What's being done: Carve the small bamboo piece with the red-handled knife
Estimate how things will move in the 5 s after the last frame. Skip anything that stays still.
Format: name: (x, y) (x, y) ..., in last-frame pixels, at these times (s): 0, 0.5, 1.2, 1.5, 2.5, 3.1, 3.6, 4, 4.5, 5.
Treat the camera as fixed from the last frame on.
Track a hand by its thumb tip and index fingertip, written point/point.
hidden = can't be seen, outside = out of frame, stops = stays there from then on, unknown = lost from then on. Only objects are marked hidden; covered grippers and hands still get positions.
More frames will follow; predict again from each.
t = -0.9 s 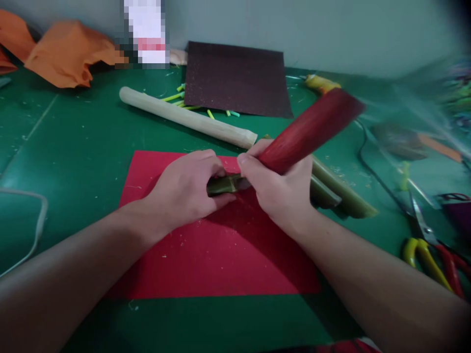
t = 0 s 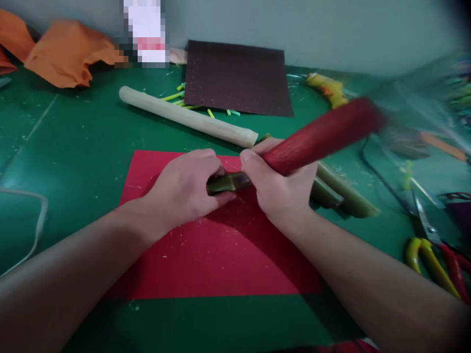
red-handled carving knife: (311, 143) (315, 145) (314, 149) (308, 155) (309, 160) (311, 159) (314, 155) (316, 156) (317, 156) (333, 162)
right hand: (243, 150)/(251, 166) (245, 153)/(251, 171) (240, 157)/(250, 174) (240, 164)/(248, 181) (237, 164)/(245, 183) (238, 161)/(245, 180) (242, 160)/(249, 179) (241, 154)/(251, 172) (239, 159)/(249, 178) (248, 152)/(248, 168)

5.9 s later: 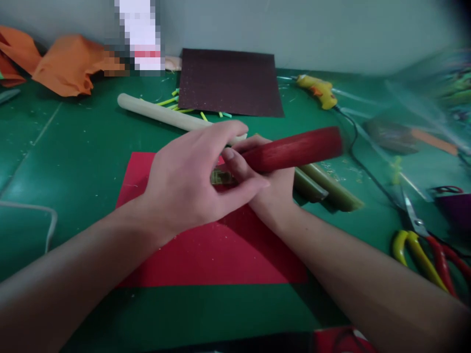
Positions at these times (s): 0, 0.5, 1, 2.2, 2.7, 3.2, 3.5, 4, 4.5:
red-handled carving knife: (283, 153) (238, 109) (175, 111) (143, 138) (152, 133) (159, 133) (164, 130) (160, 136) (171, 140)
small green bamboo piece: (219, 176) (218, 177) (217, 178) (211, 184) (208, 188) (209, 188) (209, 187) (210, 185) (214, 186)
left hand: (258, 177)/(245, 139) (256, 125)/(243, 122) (203, 122)/(205, 123) (211, 130)/(199, 151) (201, 142)/(196, 168) (210, 147)/(201, 170) (213, 148)/(199, 172) (213, 144)/(205, 163) (216, 159)/(201, 180)
right hand: (221, 155)/(235, 161) (213, 158)/(234, 156) (228, 148)/(233, 157) (215, 190)/(220, 181) (206, 191)/(208, 185) (207, 189)/(206, 184) (207, 190)/(206, 184) (210, 189)/(212, 186) (210, 188)/(212, 186)

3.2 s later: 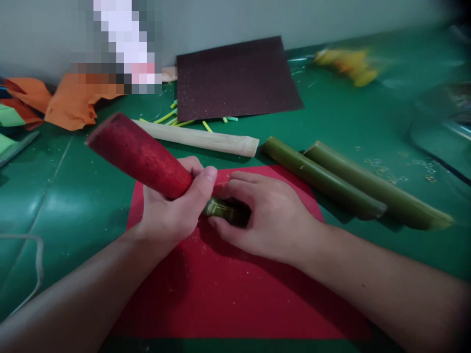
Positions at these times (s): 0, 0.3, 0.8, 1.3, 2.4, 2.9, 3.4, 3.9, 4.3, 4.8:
red-handled carving knife: (149, 164) (154, 159) (149, 168) (163, 169) (172, 171) (149, 173) (168, 171) (155, 179) (160, 167) (156, 173)
small green bamboo piece: (219, 209) (219, 208) (219, 206) (224, 207) (229, 206) (221, 205) (227, 205) (222, 206) stops
left hand: (211, 168)/(204, 197) (215, 169)/(202, 199) (214, 165)/(207, 188) (220, 181)/(205, 210) (223, 185)/(206, 209) (217, 167)/(208, 192) (222, 181)/(205, 210) (221, 175)/(212, 195) (222, 177)/(207, 203) (218, 173)/(211, 191)
right hand: (216, 213)/(215, 204) (216, 214)/(215, 204) (219, 212)/(222, 206) stops

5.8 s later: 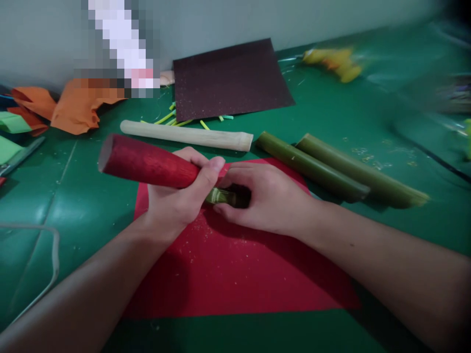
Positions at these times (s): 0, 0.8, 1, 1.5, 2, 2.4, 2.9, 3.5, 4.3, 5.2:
red-handled carving knife: (158, 166) (160, 163) (160, 160) (173, 162) (163, 158) (165, 157) (167, 150) (170, 147) (171, 147) (165, 149)
left hand: (218, 161)/(212, 180) (219, 159)/(213, 180) (222, 162)/(206, 193) (224, 174)/(209, 197) (219, 166)/(207, 194) (222, 167)/(211, 185) (221, 153)/(211, 184) (219, 148)/(211, 182) (212, 165)/(203, 185) (214, 166)/(205, 189)

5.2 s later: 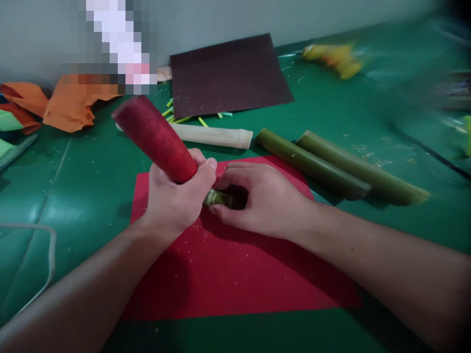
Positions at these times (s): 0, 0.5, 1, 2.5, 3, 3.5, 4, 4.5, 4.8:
red-handled carving knife: (163, 146) (173, 147) (162, 151) (169, 159) (155, 156) (169, 163) (153, 162) (168, 161) (156, 159)
left hand: (213, 164)/(204, 187) (217, 169)/(205, 191) (214, 165)/(206, 190) (221, 171)/(202, 199) (213, 165)/(203, 194) (217, 176)/(203, 201) (218, 159)/(211, 179) (222, 172)/(206, 201) (220, 159)/(211, 179)

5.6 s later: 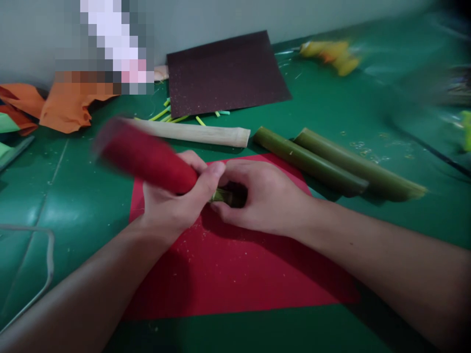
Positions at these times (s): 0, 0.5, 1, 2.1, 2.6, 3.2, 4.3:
red-handled carving knife: (155, 162) (164, 156) (169, 164) (150, 160) (171, 160) (163, 155) (174, 149)
left hand: (219, 162)/(211, 180) (222, 168)/(206, 195) (219, 177)/(206, 198) (212, 160)/(203, 185) (221, 175)/(202, 200) (216, 168)/(200, 197) (219, 164)/(206, 185)

